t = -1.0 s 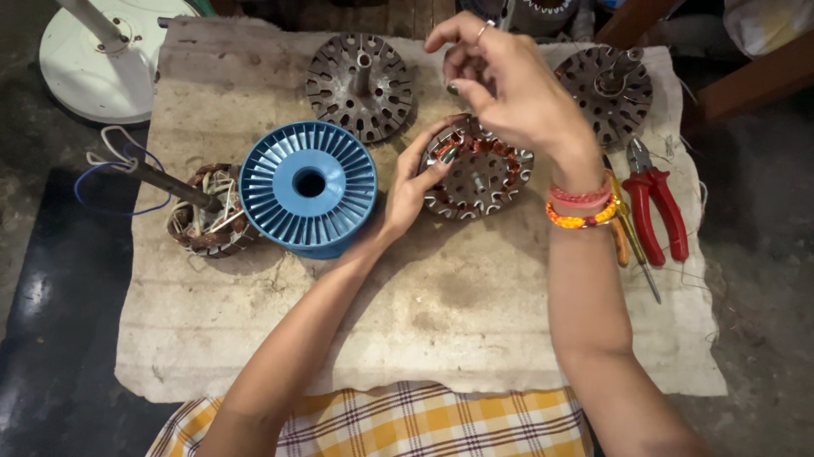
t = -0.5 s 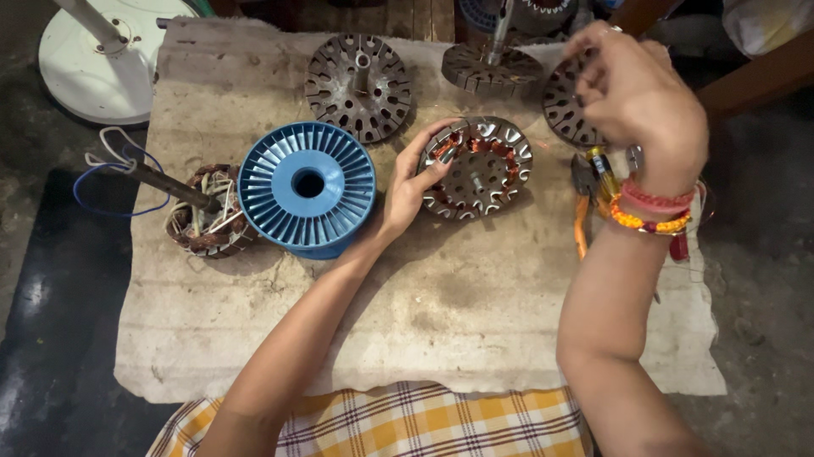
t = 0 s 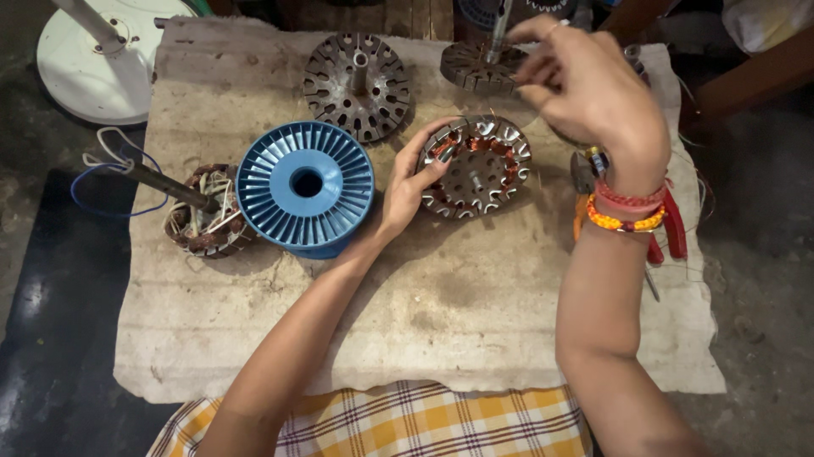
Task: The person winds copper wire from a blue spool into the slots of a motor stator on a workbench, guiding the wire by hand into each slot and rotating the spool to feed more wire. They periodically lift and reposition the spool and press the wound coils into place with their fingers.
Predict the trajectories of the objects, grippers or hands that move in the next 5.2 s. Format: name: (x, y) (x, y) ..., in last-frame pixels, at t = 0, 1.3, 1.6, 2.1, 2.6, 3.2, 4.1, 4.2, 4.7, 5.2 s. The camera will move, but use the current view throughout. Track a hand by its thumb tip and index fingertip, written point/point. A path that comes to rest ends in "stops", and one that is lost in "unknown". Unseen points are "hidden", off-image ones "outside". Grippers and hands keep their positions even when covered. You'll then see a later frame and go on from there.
blue spool of copper wire: (307, 190) (307, 190) (307, 190) (307, 190) (310, 185) (352, 212) (301, 233) (287, 234) (300, 219) (365, 227)
stator with copper coils and white slot liners: (474, 166) (461, 178) (465, 185) (458, 192) (421, 166) stops
left hand: (448, 166)/(454, 122) (426, 160)/(418, 126) (426, 159)/(417, 126) (420, 196)/(381, 149) (342, 216)/(265, 195) (369, 258)/(344, 213) (271, 260)/(278, 196) (259, 263)/(266, 199) (295, 251)/(282, 198) (366, 262)/(357, 202)
right hand: (529, 90)/(517, 33) (403, 104)/(410, 103) (405, 105)/(412, 103) (425, 103)/(427, 79) (469, 291)/(472, 233) (547, 186)/(509, 160) (509, 119)/(492, 83) (570, 99)/(572, 63) (778, 115)/(780, 89) (478, 175)/(417, 130)

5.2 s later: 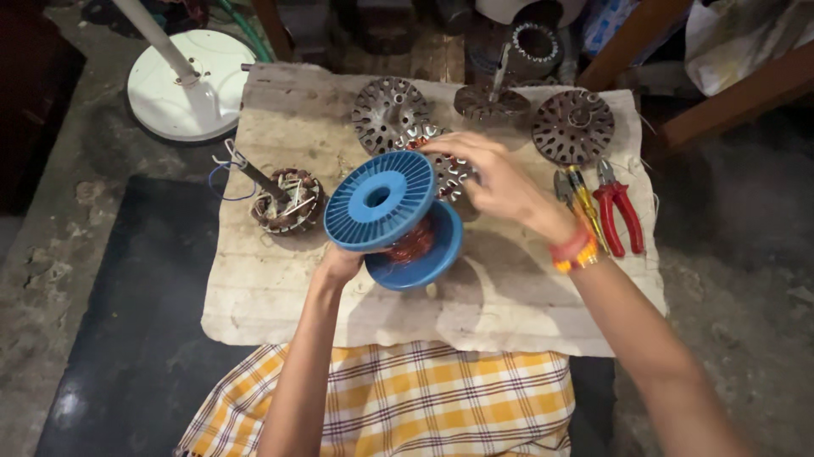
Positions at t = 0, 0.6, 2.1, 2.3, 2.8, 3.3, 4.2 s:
blue spool of copper wire: (393, 220) (392, 221) (374, 182) (354, 153) (393, 134) (419, 195) (394, 170)
left hand: (393, 245)/(388, 201) (391, 238)/(384, 204) (387, 200)/(366, 172) (379, 170)/(354, 149) (393, 153)/(381, 138) (383, 192)/(410, 177) (412, 192)/(392, 174)
right hand: (477, 180)/(436, 149) (460, 167)/(439, 141) (491, 128)/(480, 96) (490, 199)/(467, 169) (476, 195)/(465, 198) (460, 178)/(448, 169) (452, 246)/(447, 249)

